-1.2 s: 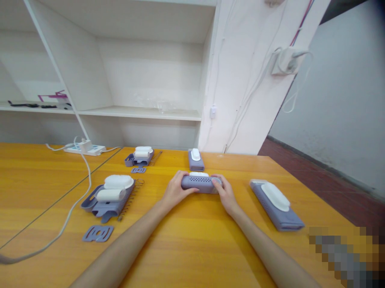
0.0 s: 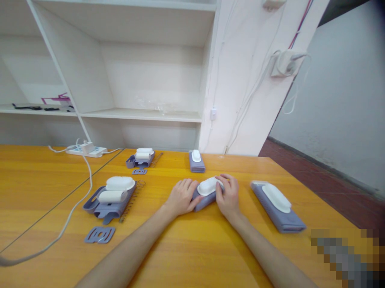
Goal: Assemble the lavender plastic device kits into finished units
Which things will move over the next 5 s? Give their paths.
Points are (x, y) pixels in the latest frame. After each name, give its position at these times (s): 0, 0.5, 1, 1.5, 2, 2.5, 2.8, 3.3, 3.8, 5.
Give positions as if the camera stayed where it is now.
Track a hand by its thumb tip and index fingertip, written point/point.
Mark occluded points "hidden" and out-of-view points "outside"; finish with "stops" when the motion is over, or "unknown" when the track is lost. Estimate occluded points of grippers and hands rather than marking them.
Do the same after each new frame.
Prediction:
assembled lavender device with white oval brush: (208, 193) (212, 190) (220, 183) (234, 171) (238, 165) (243, 162) stops
left hand: (201, 198)/(200, 186) (195, 199)/(201, 186) (194, 190)/(198, 181) (195, 191)/(199, 182) (196, 192)/(199, 184) (196, 192)/(199, 184) (196, 192)/(198, 187) (196, 192)/(194, 193) (197, 192)/(194, 193) (187, 196)/(184, 194)
right hand: (217, 185)/(214, 179) (195, 202)/(203, 193) (203, 190)/(211, 186) (227, 179)/(230, 178) (236, 171)/(236, 171) (239, 169)/(242, 166) (234, 169)/(240, 164) (205, 202)/(206, 205) stops

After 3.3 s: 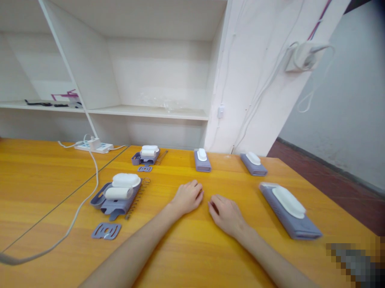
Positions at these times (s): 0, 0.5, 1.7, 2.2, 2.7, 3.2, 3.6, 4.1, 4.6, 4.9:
left hand: (203, 192)/(200, 193) (204, 192)/(201, 193) (194, 196)/(191, 194) (149, 175)/(142, 167) (145, 181)/(130, 176) (141, 180)/(131, 175) (142, 181)/(130, 178) (142, 181)/(131, 176) stops

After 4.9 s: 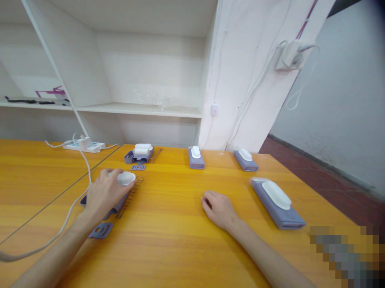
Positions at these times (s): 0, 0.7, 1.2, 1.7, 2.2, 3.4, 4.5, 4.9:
lavender body shell with keyhole slots: (114, 205) (114, 205) (114, 205) (114, 205) (114, 205) (160, 203) (179, 203) (190, 189)
white oval brush: (123, 178) (166, 185) (183, 176) (173, 171) stops
white lint roller: hidden (157, 189) (175, 182) (165, 179) stops
left hand: (133, 179)/(122, 172) (170, 189)/(165, 177) (188, 182)/(181, 172) (169, 166)/(160, 159) (133, 183)/(124, 178) (173, 196)/(167, 175) (189, 208)/(188, 189) (200, 195)/(199, 181)

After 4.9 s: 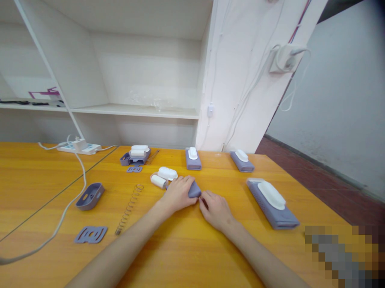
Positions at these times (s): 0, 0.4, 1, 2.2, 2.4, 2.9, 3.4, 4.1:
lavender body shell with keyhole slots: (185, 190) (189, 189) (187, 188) (190, 186) (190, 185) (190, 186) stops
left hand: (196, 197)/(195, 183) (201, 196)/(199, 189) (197, 192)/(195, 190) (196, 190)/(193, 181) (195, 190)/(193, 180) (195, 189)/(192, 180) (186, 180)/(181, 175) (170, 177)/(163, 170)
right hand: (202, 200)/(203, 203) (206, 196)/(205, 195) (206, 196)/(204, 196) (208, 195)/(208, 195) (207, 195)/(207, 194) stops

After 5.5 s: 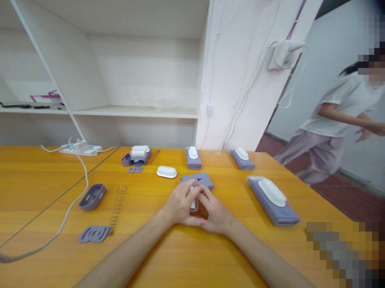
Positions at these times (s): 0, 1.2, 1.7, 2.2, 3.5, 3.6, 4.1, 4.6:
lavender body shell with keyhole slots: (196, 182) (197, 184) (197, 183) (195, 182) (186, 186) (186, 187) (187, 187) (190, 188)
white lint roller: (194, 200) (232, 183) (225, 182) (229, 183) (212, 191) (212, 192) (210, 192) (213, 190)
translucent plastic roller cap: (194, 204) (231, 177) (222, 181) (221, 185) (226, 182) stops
left hand: (205, 225)/(202, 188) (198, 193)/(196, 179) (196, 190)/(194, 179) (195, 189)/(194, 179) (198, 197)/(188, 178) (198, 197)/(190, 179) (198, 199)/(198, 181) (200, 199)/(192, 179)
right hand: (195, 218)/(191, 192) (245, 175)/(229, 176) (223, 179)/(224, 173) (228, 181)/(226, 174) (209, 186)/(210, 178) (209, 186)/(209, 178) (207, 188)/(207, 178) (211, 188)/(215, 173)

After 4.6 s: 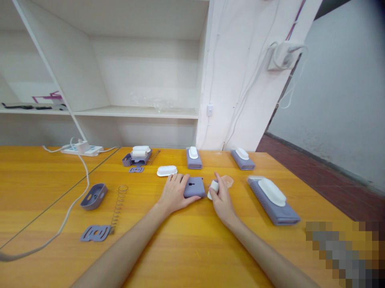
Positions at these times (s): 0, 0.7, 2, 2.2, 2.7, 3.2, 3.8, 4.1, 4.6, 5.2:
lavender body shell with keyhole slots: (190, 187) (193, 189) (192, 187) (192, 186) (192, 186) (191, 186) (187, 181) (186, 179) (186, 179) (189, 185)
white lint roller: (213, 190) (210, 190) (208, 188) (208, 187) (207, 186) (207, 187) (203, 177) (201, 175) (201, 175) (206, 185)
translucent plastic roller cap: (227, 182) (227, 182) (227, 182) (227, 182) (227, 182) (227, 182) (223, 181) (221, 182) (213, 183) (209, 187)
left hand: (200, 198)/(192, 178) (199, 203)/(194, 177) (199, 200)/(193, 175) (198, 199)/(193, 174) (198, 198)/(192, 175) (198, 198)/(193, 175) (196, 191)/(186, 172) (194, 188)/(184, 170) (194, 188)/(183, 170) (198, 198)/(190, 174)
right hand: (211, 187)/(215, 173) (210, 184)/(210, 176) (208, 183)/(208, 175) (208, 184)/(207, 175) (200, 199)/(205, 177) (202, 199)/(203, 180) (217, 183)/(216, 178) (218, 184)/(222, 175) (212, 189)/(213, 188) (213, 182)/(217, 176)

